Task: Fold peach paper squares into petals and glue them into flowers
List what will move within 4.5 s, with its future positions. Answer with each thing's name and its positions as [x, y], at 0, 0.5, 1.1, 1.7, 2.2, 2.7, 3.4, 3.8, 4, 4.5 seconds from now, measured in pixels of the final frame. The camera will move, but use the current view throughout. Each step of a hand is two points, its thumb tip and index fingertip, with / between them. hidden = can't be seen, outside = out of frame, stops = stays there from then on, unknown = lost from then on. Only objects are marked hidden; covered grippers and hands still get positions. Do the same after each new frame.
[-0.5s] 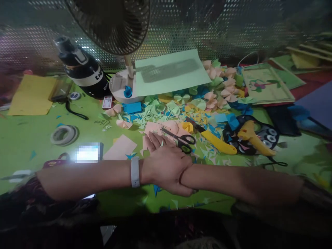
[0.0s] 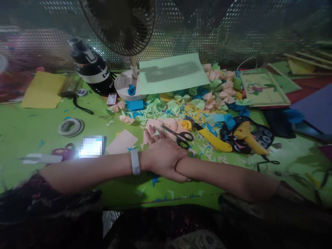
black smartphone: hidden hidden [180, 186] [192, 172] [196, 111] [198, 129] stops
folded peach paper petal: hidden hidden hidden [152, 149] [150, 145] [157, 144] [158, 150] [158, 150] stops
left hand: [188, 182]/[180, 163] [166, 166]/[168, 131] [156, 168]/[156, 156] [152, 156]/[151, 147] [152, 150]/[152, 140] [152, 149]/[153, 138] [153, 151]/[153, 139] stops

